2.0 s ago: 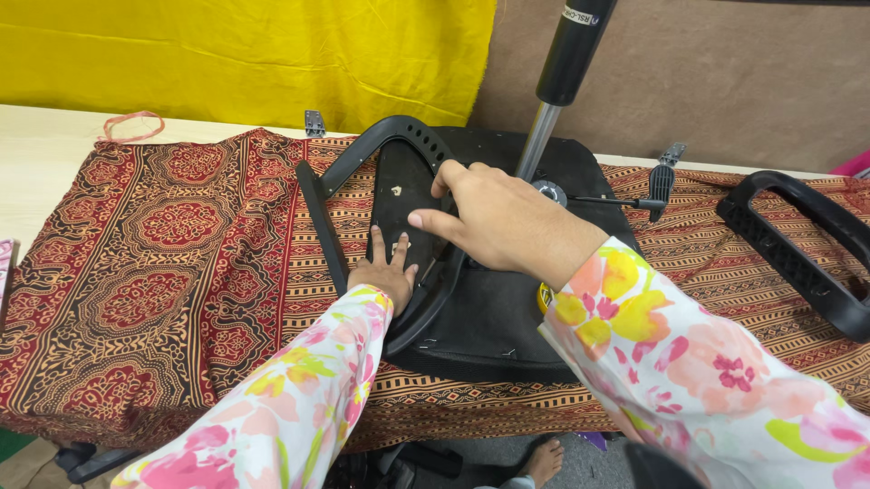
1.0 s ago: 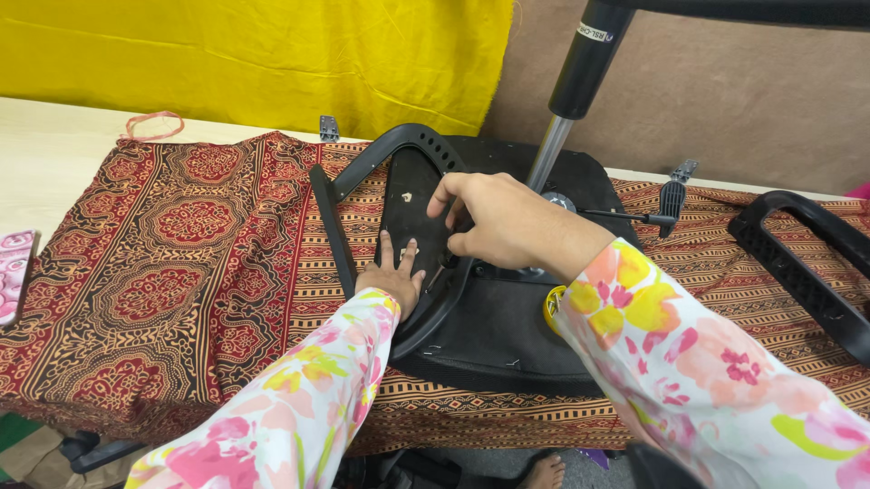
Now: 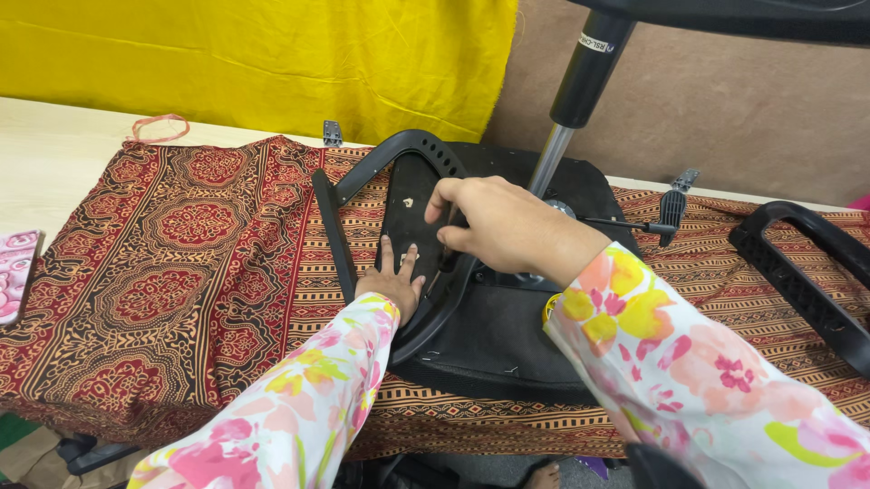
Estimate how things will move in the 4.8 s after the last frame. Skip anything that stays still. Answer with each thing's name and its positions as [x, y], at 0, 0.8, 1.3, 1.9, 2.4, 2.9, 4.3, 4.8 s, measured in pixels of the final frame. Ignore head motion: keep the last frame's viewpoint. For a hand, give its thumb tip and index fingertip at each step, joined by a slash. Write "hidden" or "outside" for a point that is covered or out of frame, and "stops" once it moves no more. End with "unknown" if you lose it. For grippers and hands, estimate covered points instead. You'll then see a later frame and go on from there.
right hand: [442, 240]/[438, 215] [454, 250]/[442, 224] [449, 247]/[447, 228] [447, 253]/[428, 224] [448, 251]/[445, 230] [447, 231]/[454, 223] [448, 229]/[454, 225] [457, 231]/[473, 223]

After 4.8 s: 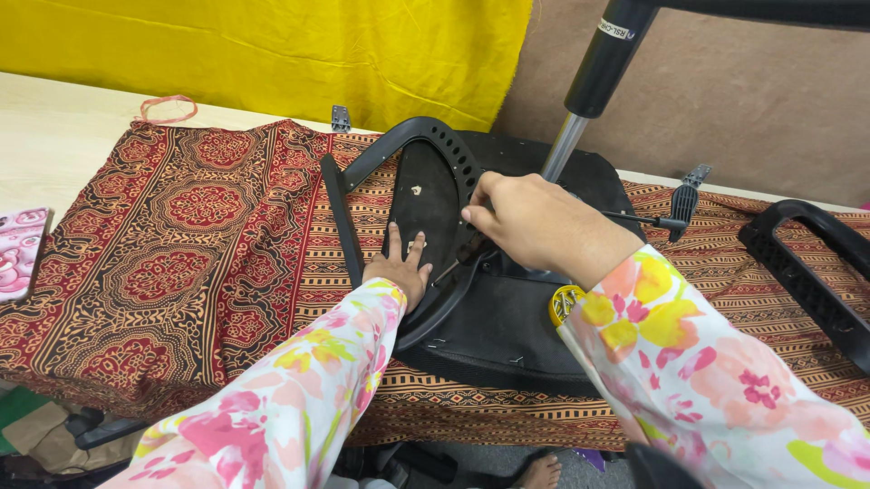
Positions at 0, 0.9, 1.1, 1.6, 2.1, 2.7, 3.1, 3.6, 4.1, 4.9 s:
black-handled screwdriver: [466, 250] [461, 252] [461, 247] [459, 252] [459, 256] [460, 247] [454, 243] [450, 237] [452, 248] [469, 255]
left hand: [427, 267]/[419, 232] [427, 266]/[418, 231] [428, 267]/[418, 232] [428, 267]/[420, 232] [428, 266]/[419, 231] [428, 266]/[420, 232] [429, 266]/[421, 231] [432, 270]/[424, 232] [416, 285]/[417, 245] [424, 293]/[409, 262]
right hand: [469, 218]/[485, 210] [466, 247]/[446, 213] [445, 220]/[466, 197] [448, 236]/[461, 202] [457, 245]/[451, 208] [445, 227]/[459, 192] [460, 238]/[440, 204] [445, 208]/[447, 201] [444, 220]/[459, 214] [463, 219]/[484, 213]

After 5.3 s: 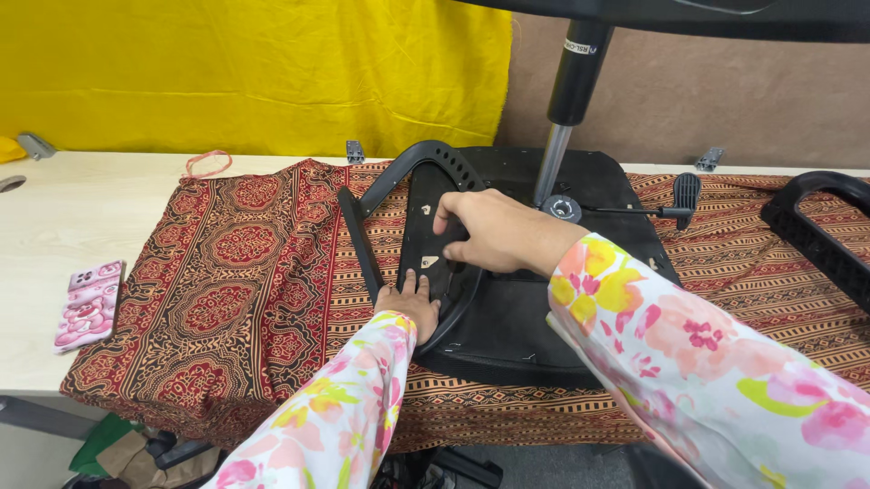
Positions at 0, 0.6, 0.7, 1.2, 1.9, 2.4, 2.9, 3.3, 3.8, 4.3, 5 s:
black-handled screwdriver: [457, 268] [466, 258] [464, 258] [456, 255] [456, 266] [457, 264] [460, 260] [464, 257] [467, 260] [489, 232] [464, 252]
left hand: [434, 301]/[421, 276] [433, 302]/[421, 278] [433, 302]/[421, 278] [433, 301]/[420, 277] [434, 302]/[419, 277] [434, 300]/[420, 276] [432, 301]/[419, 276] [432, 300]/[419, 276] [432, 301]/[419, 277] [437, 300]/[422, 281] [431, 297]/[441, 286]
right hand: [447, 255]/[444, 227] [450, 229]/[466, 208] [456, 224]/[462, 215] [439, 220]/[453, 213] [457, 260]/[429, 234] [465, 257]/[435, 230] [464, 250]/[444, 226] [447, 217]/[474, 212] [454, 243]/[474, 224] [519, 222]/[523, 215] [483, 269]/[489, 267]

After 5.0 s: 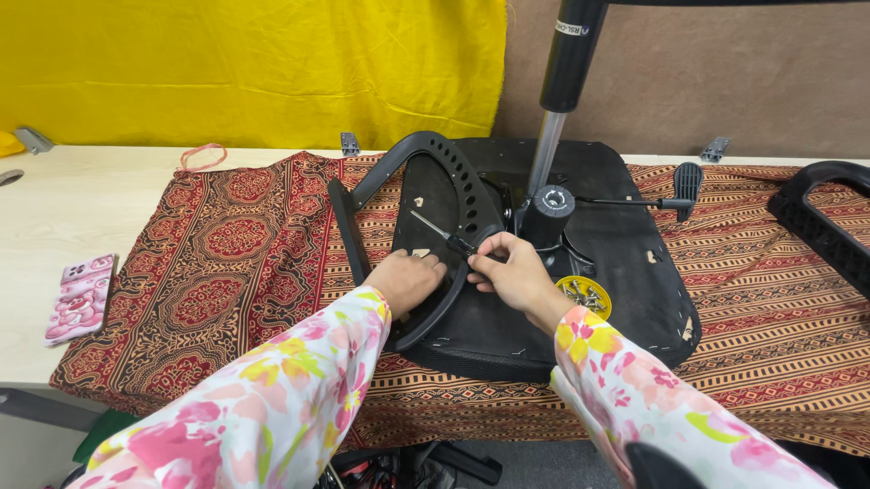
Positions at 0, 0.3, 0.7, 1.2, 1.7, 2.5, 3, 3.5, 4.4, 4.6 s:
black-handled screwdriver: [453, 240] [485, 232] [483, 222] [457, 242] [457, 241] [458, 243] [458, 243] [456, 243] [456, 241] [465, 222]
left hand: [421, 286]/[431, 275] [424, 280]/[428, 273] [422, 281]/[425, 272] [426, 282]/[427, 275] [435, 281]/[431, 269] [428, 283]/[427, 275] [443, 282]/[428, 273] [430, 280]/[429, 272] [424, 259]/[420, 272] [435, 243]/[446, 262]
right hand: [472, 258]/[478, 256] [483, 279]/[503, 285] [491, 265]/[505, 235] [458, 276]/[469, 250] [456, 277]/[468, 253] [457, 278]/[467, 254] [457, 277]/[468, 252] [456, 278]/[467, 254] [457, 276]/[467, 252] [457, 260]/[466, 254]

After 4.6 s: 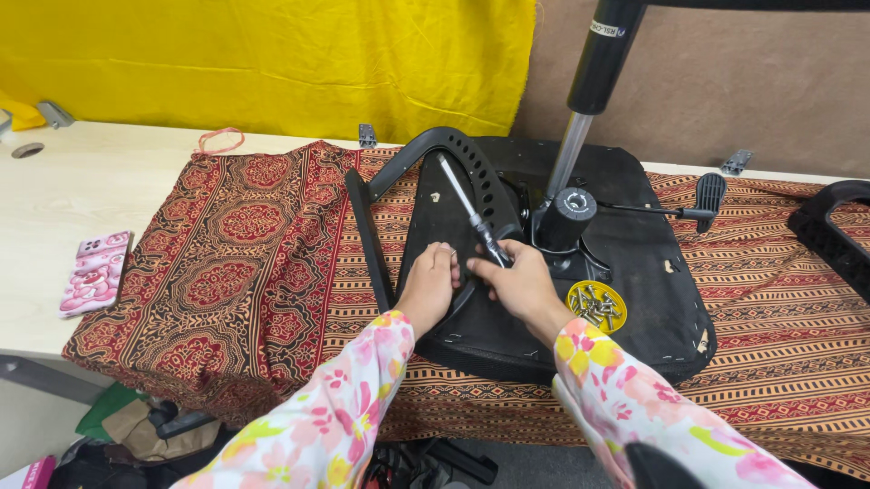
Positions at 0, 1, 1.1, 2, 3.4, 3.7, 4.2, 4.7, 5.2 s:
black-handled screwdriver: [478, 224] [515, 194] [516, 198] [633, 261] [392, 255] [394, 263] [393, 255] [392, 265] [388, 267]
small metal screw: [453, 258] [481, 253] [484, 256] [604, 306] hidden hidden hidden hidden hidden
left hand: [446, 243]/[456, 263] [478, 242]/[487, 269] [479, 248]/[486, 271] [387, 289]/[346, 285] [387, 307]/[389, 292] [395, 313]/[398, 301] [397, 312]/[400, 303] [399, 314]/[399, 307] [398, 321]/[395, 305]
right hand: [468, 262]/[478, 256] [481, 254]/[499, 249] [491, 260]/[509, 256] [604, 309]/[619, 307] [383, 279]/[387, 234] [383, 277]/[386, 232] [369, 266]/[379, 235] [388, 280]/[383, 255] [377, 291]/[375, 262]

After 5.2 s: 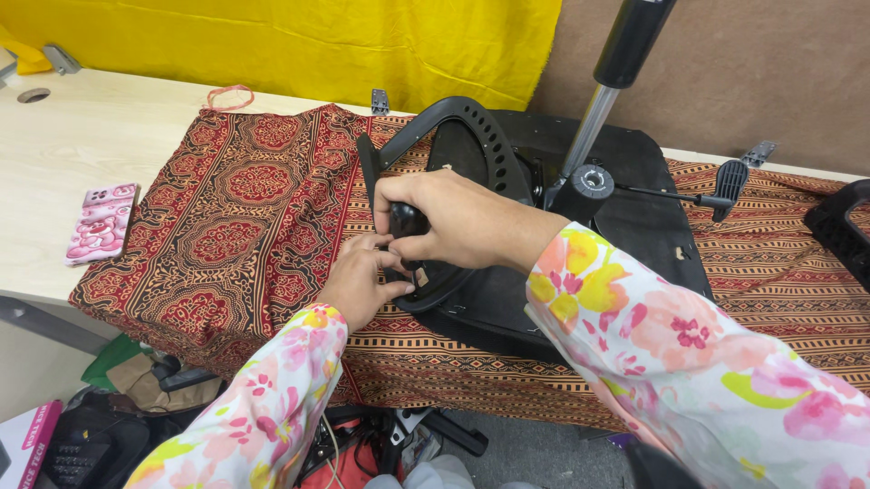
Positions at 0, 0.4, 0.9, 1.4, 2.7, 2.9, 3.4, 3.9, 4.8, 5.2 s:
black-handled screwdriver: [406, 232] [408, 244] [406, 252] [407, 255] [411, 251] [418, 262] [449, 235] [434, 235] [410, 217] [376, 222]
left hand: [406, 291]/[405, 275] [396, 248]/[383, 250] [386, 237]/[421, 243] [391, 233]/[426, 243] [391, 239]/[394, 256] [391, 241]/[390, 253] [402, 238]/[416, 246] [394, 230]/[415, 243] [405, 229]/[431, 250] [403, 235]/[429, 253]
right hand: [394, 256]/[393, 227] [369, 218]/[404, 206] [374, 233]/[392, 219] [382, 237]/[399, 200] [409, 243]/[405, 214] [400, 244]/[397, 204] [431, 199]/[448, 187] [403, 246]/[419, 219] [399, 229]/[405, 204] [357, 236]/[380, 209]

